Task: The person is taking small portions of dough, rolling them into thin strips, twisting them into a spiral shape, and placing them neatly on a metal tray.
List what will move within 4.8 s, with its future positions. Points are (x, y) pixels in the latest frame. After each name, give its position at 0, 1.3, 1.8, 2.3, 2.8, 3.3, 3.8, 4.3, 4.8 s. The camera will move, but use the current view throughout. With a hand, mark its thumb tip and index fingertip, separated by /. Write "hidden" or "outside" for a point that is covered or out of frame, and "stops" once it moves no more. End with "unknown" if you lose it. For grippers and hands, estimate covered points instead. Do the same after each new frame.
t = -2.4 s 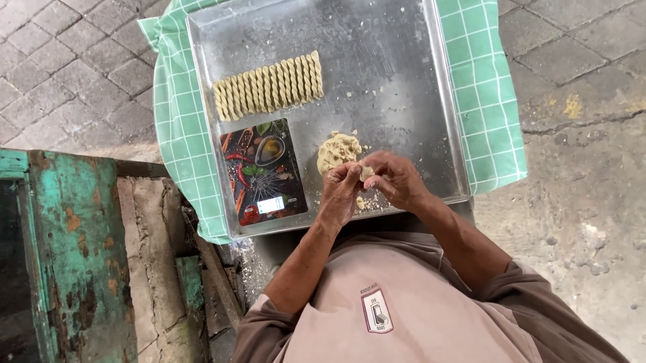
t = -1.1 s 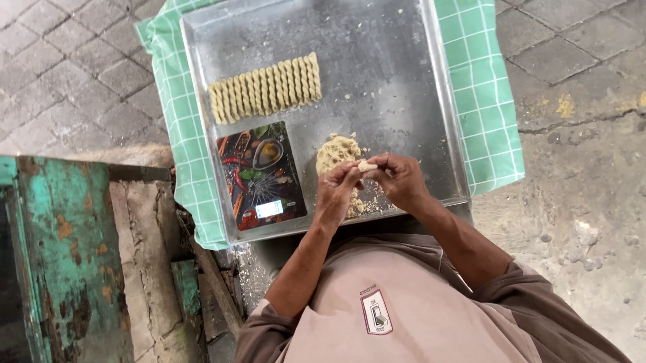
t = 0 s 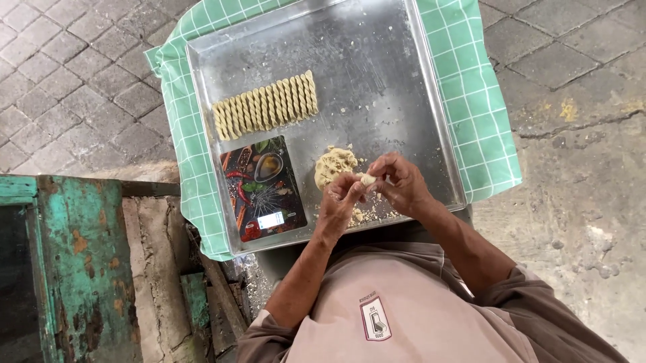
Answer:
small piece of pale dough: (367, 179) (353, 178) (356, 185) (355, 181) (354, 175) (353, 175) (354, 186) (351, 178) (356, 175)
left hand: (364, 185)/(366, 185) (354, 183)/(351, 180) (357, 187)/(364, 185) (353, 181)/(347, 169) (349, 175)/(349, 167) (348, 177)/(351, 173) (348, 180)/(354, 186) (349, 180)/(351, 174) (352, 176)/(351, 172)
right hand: (370, 186)/(376, 167) (360, 178)/(356, 173) (356, 186)/(355, 181) (356, 191)/(356, 176) (360, 178)/(354, 168) (360, 171)/(354, 167) (356, 189)/(358, 167) (351, 186)/(352, 176) (361, 171)/(355, 169)

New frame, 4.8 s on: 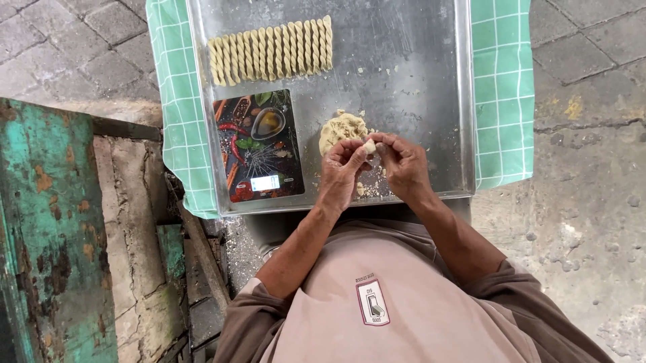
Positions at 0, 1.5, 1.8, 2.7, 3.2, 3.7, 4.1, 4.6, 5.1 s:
left hand: (365, 149)/(363, 143) (357, 151)/(358, 139) (377, 161)/(376, 143) (231, 128)/(198, 115) (226, 128)/(194, 117) (232, 128)/(197, 120) (226, 128)/(195, 118) (237, 125)/(197, 115) (236, 125)/(196, 115)
right hand: (376, 144)/(370, 140) (366, 151)/(363, 139) (380, 146)/(379, 135) (375, 81)/(378, 40) (372, 107)/(390, 66) (378, 72)/(388, 30) (374, 71)/(392, 25) (376, 78)/(386, 36) (378, 101)/(390, 58)

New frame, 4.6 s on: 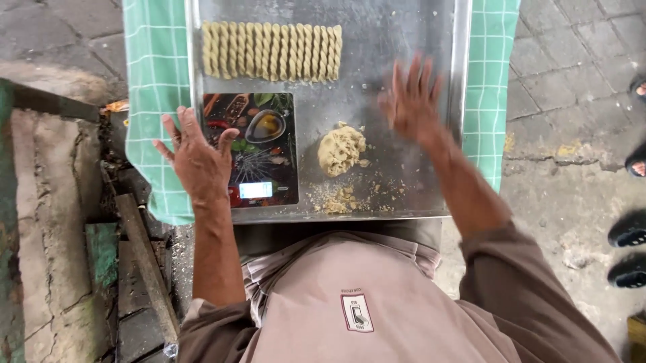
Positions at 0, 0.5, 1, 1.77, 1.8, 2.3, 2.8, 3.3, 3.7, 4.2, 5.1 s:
small piece of pale dough: hidden hidden hidden hidden hidden hidden hidden hidden (408, 134) (405, 121) (399, 98)
right hand: (378, 97)/(396, 60) (383, 121)/(399, 82) (379, 57)/(398, 22) (386, 132)/(398, 104) (386, 121)/(397, 93) (378, 65)/(392, 31) (382, 116)/(393, 79) (386, 68)/(397, 36) (389, 140)/(402, 110) (373, 44)/(385, 1) (378, 45)/(387, 8)

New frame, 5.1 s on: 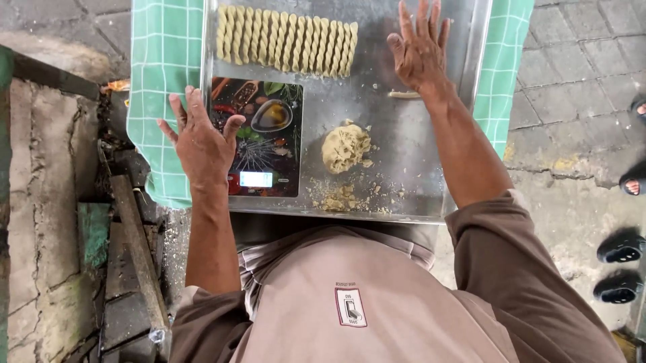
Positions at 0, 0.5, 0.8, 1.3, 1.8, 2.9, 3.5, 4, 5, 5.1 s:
small piece of pale dough: (408, 95) (414, 140) (411, 87) (418, 133) (415, 96) hidden (420, 100) (419, 80) stops
right hand: (391, 38)/(403, 1) (383, 142)/(392, 111) (387, 32)/outside (390, 151)/(405, 118) (389, 43)/(408, 4) unknown

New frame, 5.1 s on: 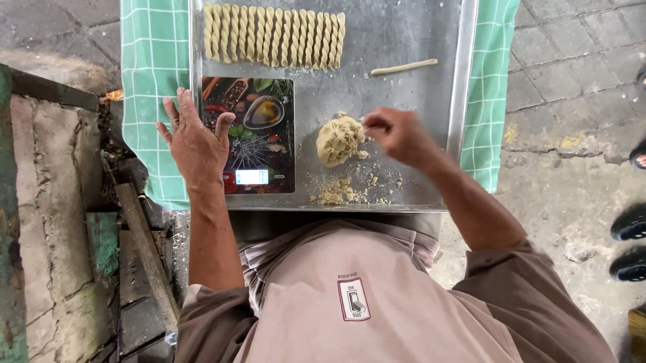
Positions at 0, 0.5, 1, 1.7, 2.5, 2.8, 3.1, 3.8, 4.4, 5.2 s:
small piece of pale dough: (405, 68) (399, 66) (396, 52) (404, 96) (410, 114) (400, 95) (403, 95) (407, 118) (391, 148) (387, 147)
left hand: (237, 113)/(187, 93) (233, 116)/(183, 92) (230, 118)/(182, 93) (229, 118)/(181, 93) (231, 118)/(186, 92) (231, 120)/(184, 92) (229, 117)/(185, 92) (221, 119)/(204, 96) (378, 162)/(375, 141) (373, 153)/(365, 137)
right hand: (367, 133)/(364, 126) (396, 57)/(402, 18) (384, 12)/outside (364, 70)/(377, 31) (378, 122)/(384, 85) (388, 47)/(393, 8) (396, 95)/(409, 54) (413, 117)/(413, 117) (403, 144)/(392, 140) (408, 141)/(401, 138)

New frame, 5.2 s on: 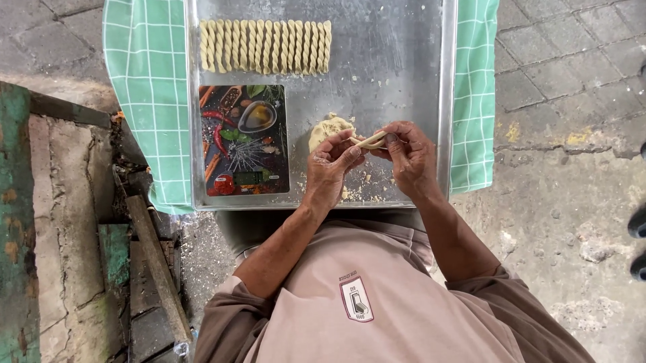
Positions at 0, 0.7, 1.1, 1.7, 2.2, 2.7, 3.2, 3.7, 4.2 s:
small piece of pale dough: (370, 141) (359, 147) (364, 155) (357, 158) (353, 158) (357, 159) (360, 158) (365, 152) (367, 128)
left hand: (358, 148)/(351, 134) (345, 144)/(346, 141) (348, 152)/(350, 150) (341, 148)/(343, 152) (338, 148)/(338, 152) (341, 148)/(342, 151) (339, 150)/(340, 153) (345, 151)/(344, 152) (343, 133)/(343, 130)
right hand: (390, 134)/(384, 132) (369, 156)/(366, 151) (372, 151)/(371, 147) (364, 164)/(365, 157) (368, 167)/(371, 160) (372, 164)/(375, 161) (376, 167)/(378, 157) (387, 151)/(385, 149) (387, 124)/(384, 120)

